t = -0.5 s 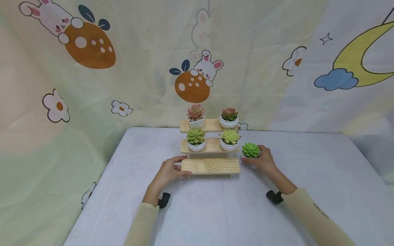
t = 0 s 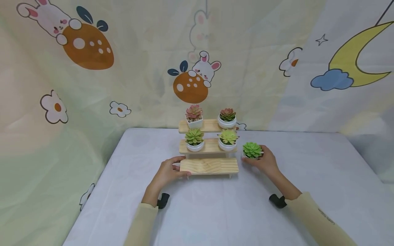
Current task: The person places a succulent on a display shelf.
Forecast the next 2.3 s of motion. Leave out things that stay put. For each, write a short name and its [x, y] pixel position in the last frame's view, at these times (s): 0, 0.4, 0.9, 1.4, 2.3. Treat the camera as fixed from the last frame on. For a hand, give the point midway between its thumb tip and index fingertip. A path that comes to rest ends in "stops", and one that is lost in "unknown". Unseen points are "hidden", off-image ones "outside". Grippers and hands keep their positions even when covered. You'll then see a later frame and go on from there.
bright green succulent in round white pot: [252, 152] [251, 155] [232, 162] [215, 163] [211, 162]
right hand: [253, 153] [250, 157] [231, 163] [214, 164] [212, 164]

